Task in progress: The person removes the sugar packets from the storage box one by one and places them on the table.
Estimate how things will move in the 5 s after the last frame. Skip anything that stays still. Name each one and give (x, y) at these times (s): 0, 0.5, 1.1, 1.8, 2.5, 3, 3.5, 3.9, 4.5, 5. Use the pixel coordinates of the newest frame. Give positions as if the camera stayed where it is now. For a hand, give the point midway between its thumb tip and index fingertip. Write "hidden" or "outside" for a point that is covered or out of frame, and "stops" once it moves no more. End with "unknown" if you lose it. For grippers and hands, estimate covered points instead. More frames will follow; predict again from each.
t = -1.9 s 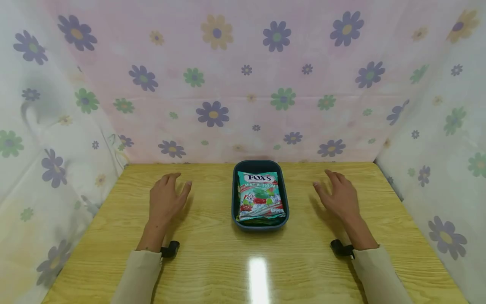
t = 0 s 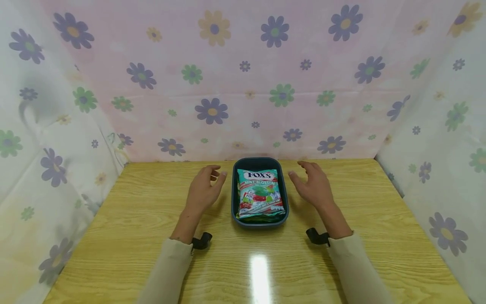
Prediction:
left hand: (219, 169) (223, 171) (227, 174) (230, 176) stops
right hand: (289, 167) (280, 166) (272, 166) (265, 170) (262, 175) (260, 177) stops

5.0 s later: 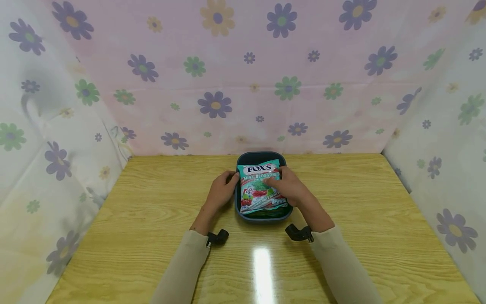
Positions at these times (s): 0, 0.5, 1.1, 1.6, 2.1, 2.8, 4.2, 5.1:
teal Fox's candy packet: (261, 185) (261, 184) (262, 183) (268, 180) (276, 175) (286, 170) (301, 165) (309, 165)
right hand: (265, 174) (266, 173) (269, 171) (274, 168) (283, 163) (291, 159) (307, 154) (316, 154)

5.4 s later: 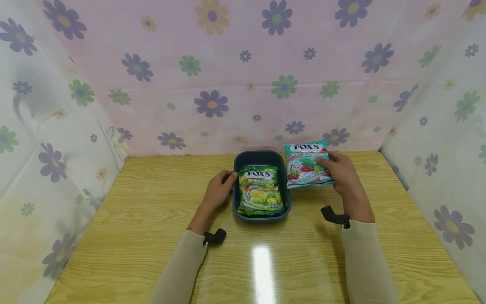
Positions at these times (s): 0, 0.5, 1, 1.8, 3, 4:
teal Fox's candy packet: (308, 164) (311, 165) (310, 167) (307, 170) (307, 173) (308, 174)
right hand: (315, 153) (318, 154) (318, 157) (315, 160) (315, 164) (320, 159)

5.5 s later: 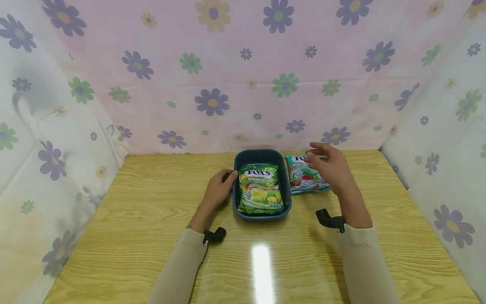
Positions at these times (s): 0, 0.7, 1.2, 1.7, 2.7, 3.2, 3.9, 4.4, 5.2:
right hand: (305, 148) (289, 155) (277, 160) (267, 167) (263, 177) (263, 178) (266, 173) stops

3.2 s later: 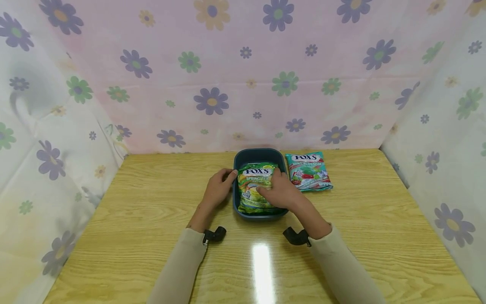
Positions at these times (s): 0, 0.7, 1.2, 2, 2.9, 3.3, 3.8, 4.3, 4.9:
green Fox's candy packet: (259, 187) (258, 186) (258, 186) (257, 185) (257, 184) (257, 184) (260, 181) (264, 176) (273, 171)
right hand: (263, 177) (265, 173) (269, 171) (266, 173) (266, 175) (266, 175) (268, 172) (273, 167) (281, 161)

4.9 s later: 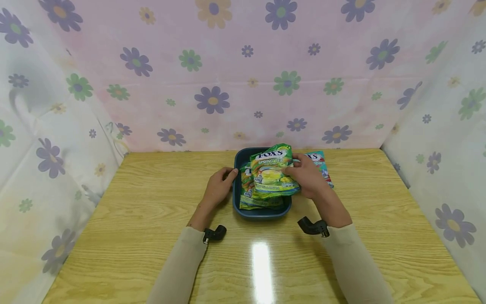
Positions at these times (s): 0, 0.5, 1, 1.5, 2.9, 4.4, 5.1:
green Fox's candy packet: (274, 171) (287, 164) (296, 161) (301, 161) (332, 161) (354, 166) (350, 169)
right hand: (282, 160) (295, 154) (304, 150) (309, 149) (341, 152) (363, 157) (360, 161)

